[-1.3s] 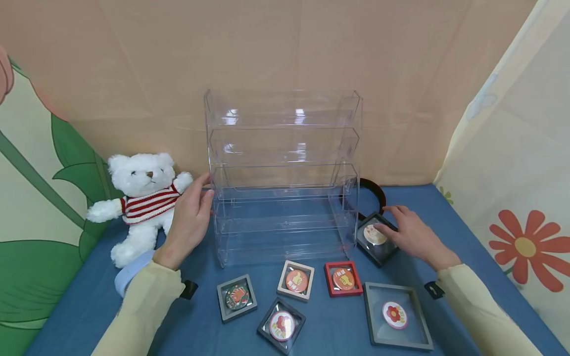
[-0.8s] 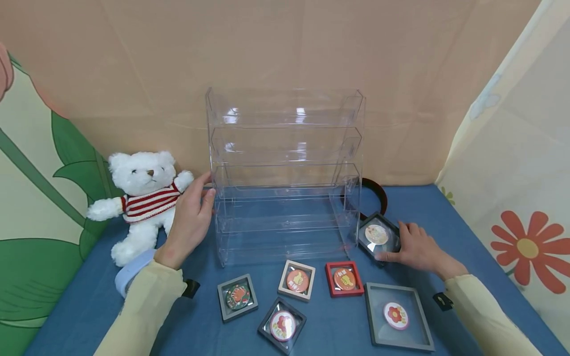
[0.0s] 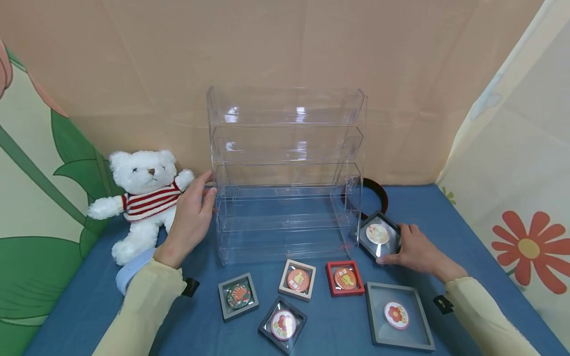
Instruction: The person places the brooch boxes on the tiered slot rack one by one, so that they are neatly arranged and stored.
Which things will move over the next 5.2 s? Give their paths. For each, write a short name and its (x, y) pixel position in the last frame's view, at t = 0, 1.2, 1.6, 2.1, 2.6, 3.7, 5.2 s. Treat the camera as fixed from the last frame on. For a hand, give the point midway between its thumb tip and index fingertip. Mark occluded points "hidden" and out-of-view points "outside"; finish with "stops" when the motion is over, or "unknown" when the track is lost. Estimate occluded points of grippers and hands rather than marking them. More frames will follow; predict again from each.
large black brooch box with pale yellow-green badge: (379, 237) (384, 238) (383, 239) (386, 236) (409, 212) (398, 144) (282, 122)
right hand: (384, 244) (398, 236) (400, 236) (403, 232) (434, 210) (439, 138) (305, 106)

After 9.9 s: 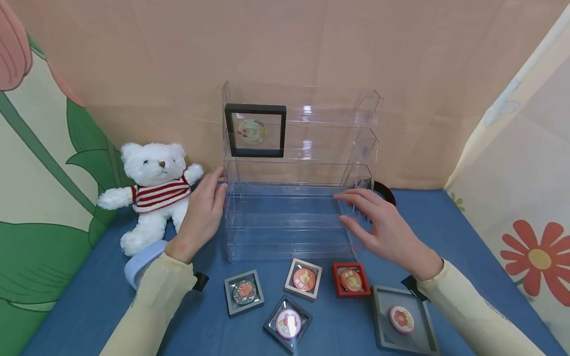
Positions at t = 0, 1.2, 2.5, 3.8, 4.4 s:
right hand: (334, 212) (368, 260) (393, 305) (408, 313) (410, 314)

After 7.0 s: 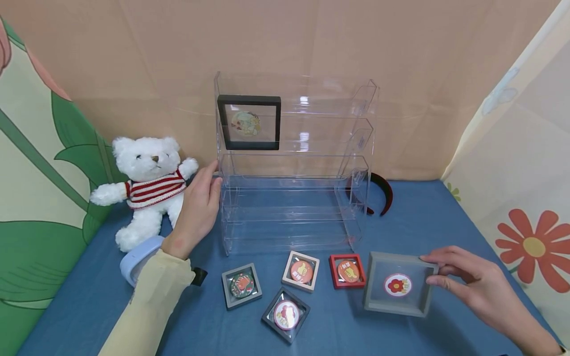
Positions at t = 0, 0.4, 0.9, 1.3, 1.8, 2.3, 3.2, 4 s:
large gray brooch box with red flower badge: (400, 285) (387, 262) (373, 235) (364, 220) (355, 198) (346, 174) (332, 133) (321, 111)
right hand: (421, 271) (412, 251) (398, 226) (390, 213) (380, 190) (372, 164) (358, 121) (343, 97)

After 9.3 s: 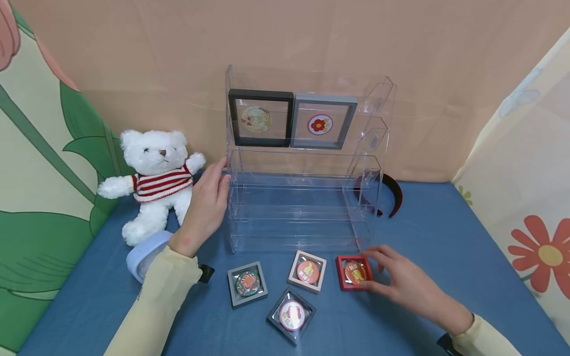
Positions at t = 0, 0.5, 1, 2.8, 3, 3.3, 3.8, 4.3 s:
small red brooch box: (354, 273) (355, 273) (355, 273) (360, 277) (361, 278) (362, 279) (361, 275) (357, 255)
right hand: (354, 271) (353, 274) (354, 274) (365, 275) (366, 273) (368, 271) (370, 268) (367, 251)

